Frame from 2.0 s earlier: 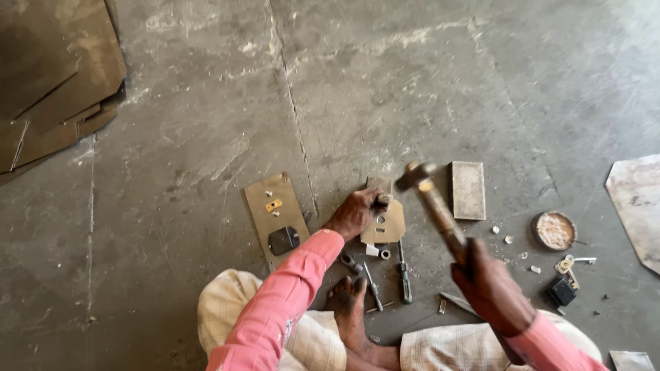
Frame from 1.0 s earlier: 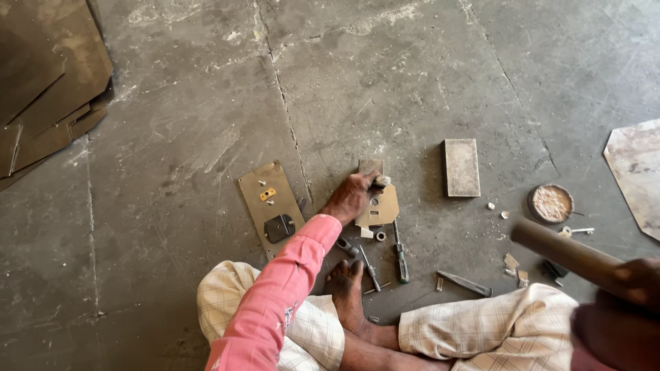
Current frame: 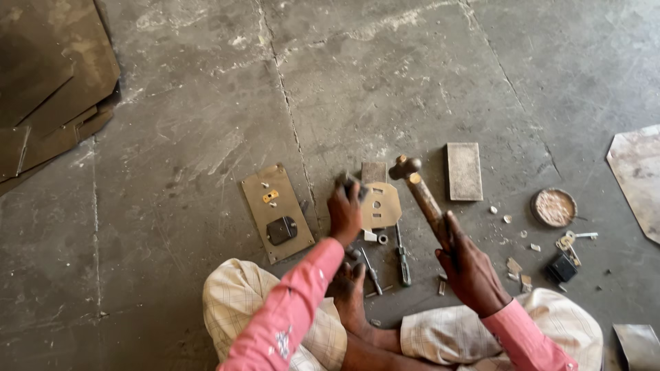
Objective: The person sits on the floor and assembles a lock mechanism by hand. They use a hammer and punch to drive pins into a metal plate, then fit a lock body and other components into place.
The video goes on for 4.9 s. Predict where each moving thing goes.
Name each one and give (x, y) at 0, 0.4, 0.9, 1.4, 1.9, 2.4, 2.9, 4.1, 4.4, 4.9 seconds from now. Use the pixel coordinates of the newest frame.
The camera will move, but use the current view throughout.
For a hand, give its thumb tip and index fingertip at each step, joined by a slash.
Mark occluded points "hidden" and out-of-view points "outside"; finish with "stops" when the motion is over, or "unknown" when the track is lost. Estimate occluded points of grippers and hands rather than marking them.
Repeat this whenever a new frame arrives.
ball-peen hammer with wooden handle: (433, 214) (410, 215) (426, 217) (446, 224) (450, 223) (597, 269) (465, 220) (455, 234) (460, 280) (445, 323)
dark steel punch: (346, 181) (354, 192) (356, 190) (360, 181) (362, 185) (366, 188) (370, 179) (367, 185) (331, 176) (367, 185)
left hand: (357, 182)/(357, 186) (362, 194)/(360, 191) (364, 189)/(360, 187) (370, 188)/(365, 176) (370, 189)/(367, 175) (374, 191)/(370, 176) (378, 185)/(374, 178) (372, 188)/(374, 177) (347, 176)/(342, 173) (383, 205)/(370, 185)
right hand: (439, 254)/(454, 212) (424, 246)/(421, 209) (435, 247)/(439, 210) (449, 269)/(462, 227) (449, 270)/(465, 224) (485, 253)/(483, 247) (455, 261)/(474, 217) (448, 270)/(464, 229) (447, 291)/(448, 273) (396, 204)/(396, 195)

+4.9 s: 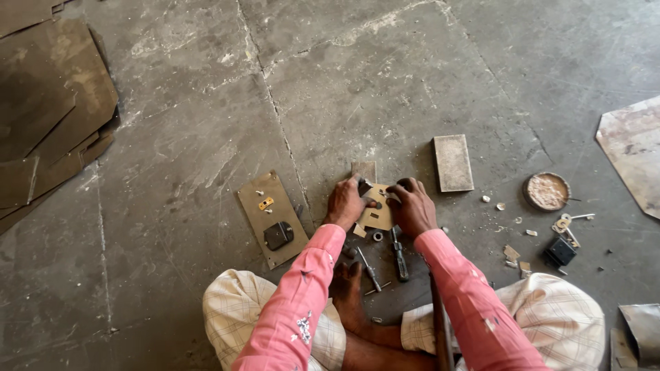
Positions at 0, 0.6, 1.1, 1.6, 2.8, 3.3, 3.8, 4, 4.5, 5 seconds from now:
ball-peen hammer with wooden handle: (438, 304) (438, 304) (438, 304) (442, 294) (456, 241) (462, 267) stops
dark steel punch: (361, 184) (354, 173) (326, 216) hidden hidden (318, 250) stops
octagonal slotted metal plate: (377, 206) (379, 201) (392, 210) (356, 220) (350, 207) (426, 255) (406, 273) (410, 269) stops
rectangular metal plate with black lock body: (271, 218) (271, 218) (271, 218) (271, 218) (271, 218) (279, 224) (332, 253) (373, 304) (380, 301) (380, 298)
left hand: (378, 203)/(363, 184) (376, 198)/(362, 176) (343, 212)/(335, 204) (349, 218)/(353, 214) (345, 220)/(342, 207) (304, 254)/(290, 226) (356, 293)/(336, 256) (387, 353)/(383, 315) (365, 279)/(363, 265) (369, 274)/(361, 261)
right hand: (389, 200)/(389, 191) (417, 172)/(418, 157) (413, 218)/(414, 209) (431, 288)/(453, 254) (440, 238)/(447, 205) (458, 258)/(455, 255) (420, 268)/(419, 259) (407, 282)/(395, 272) (403, 280)/(394, 271) (396, 277)/(393, 273)

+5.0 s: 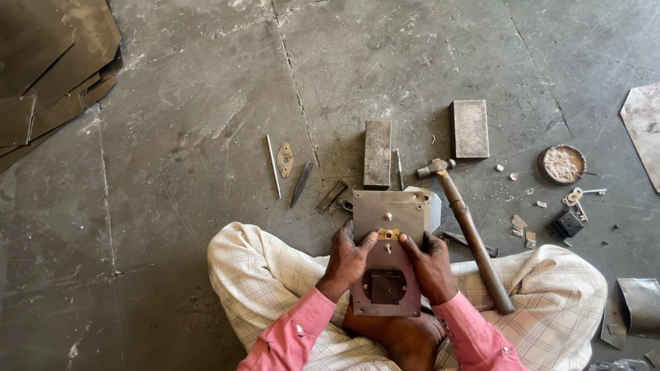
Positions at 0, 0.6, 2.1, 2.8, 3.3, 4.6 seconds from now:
rectangular metal plate with black lock body: (388, 254) (382, 238) (389, 253) (390, 250) stops
left hand: (376, 233)/(367, 221) (352, 222)/(359, 226) (369, 218)/(374, 229) (372, 214)/(378, 222) (374, 215)/(381, 218) (375, 214)/(381, 216)
right hand: (403, 237)/(398, 234) (424, 236)/(433, 223) (414, 238)/(405, 227) (415, 236)/(409, 222) stops

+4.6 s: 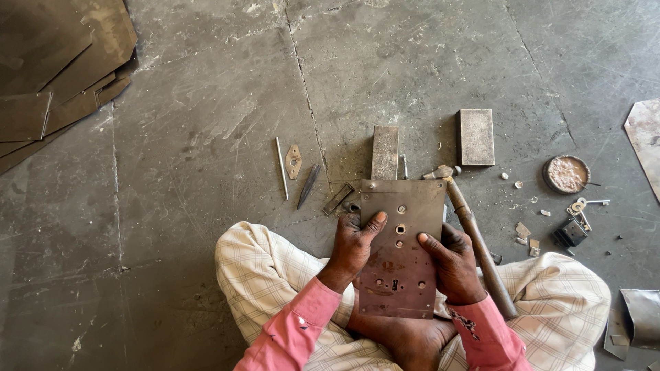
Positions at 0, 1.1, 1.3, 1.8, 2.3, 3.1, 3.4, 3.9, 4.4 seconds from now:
rectangular metal plate with black lock body: (400, 248) (400, 249) (400, 249) (400, 250) (400, 250) (400, 250) (401, 251) (401, 251) (404, 227)
left hand: (384, 215)/(389, 218) (384, 215)/(389, 218) (384, 214)/(389, 219) (384, 215)/(390, 216) (385, 216)/(391, 219) (385, 216)/(392, 217) (386, 216)/(392, 217) (387, 217)/(392, 216) (395, 233)/(393, 220)
right hand: (424, 237)/(417, 225) (423, 237)/(417, 224) (424, 238)/(417, 224) (423, 238)/(417, 224) (424, 238)/(417, 225) (424, 239)/(417, 223) (424, 239)/(418, 224) (425, 240)/(418, 224) (451, 232)/(450, 211)

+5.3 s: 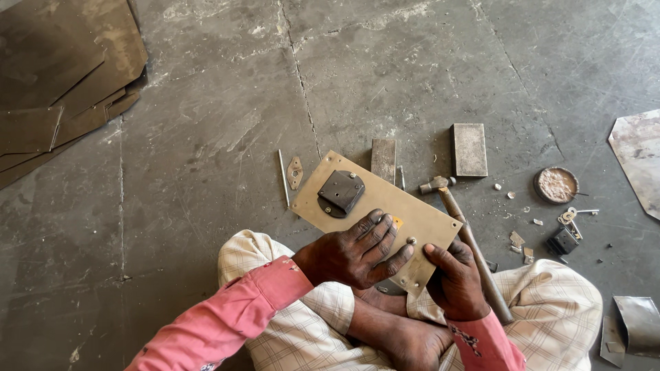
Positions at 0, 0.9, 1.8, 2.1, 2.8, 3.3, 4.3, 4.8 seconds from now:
octagonal slotted metal plate: (432, 235) (432, 235) (432, 235) (432, 235) (432, 235) (433, 235) (438, 225) (433, 218)
rectangular metal plate with black lock body: (376, 221) (387, 252) (381, 228) stops
left hand: (392, 264)/(409, 244) (365, 219)/(369, 227) (357, 210)/(360, 215) (357, 211)/(360, 217) (369, 216)/(365, 203) (368, 216)/(364, 204) (369, 218)/(363, 206) (370, 215)/(361, 200)
right hand: (432, 249)/(422, 234) (433, 183)/(419, 196) (397, 227)/(392, 228) (397, 231)/(398, 237) (398, 220)/(406, 208) (425, 237)/(434, 235) (439, 228)/(447, 236) (448, 209)/(447, 211)

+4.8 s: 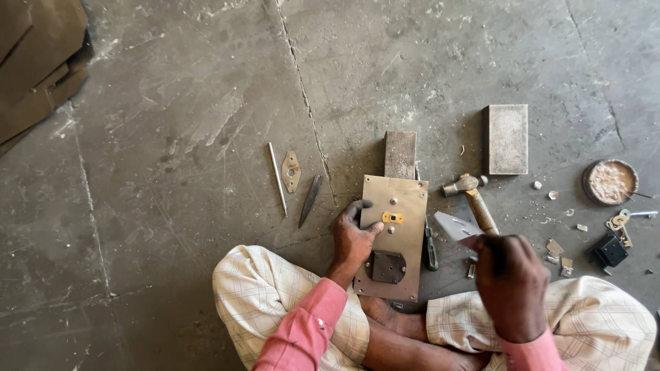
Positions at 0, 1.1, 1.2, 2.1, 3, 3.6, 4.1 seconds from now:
octagonal slotted metal plate: (459, 230) (393, 220) (394, 221) (391, 222) (390, 225) (387, 234) (387, 239)
right hand: (485, 243)/(483, 245) (418, 227)/(421, 224) (417, 227)/(420, 223) (414, 228)/(419, 225) (414, 228)/(419, 225) stops

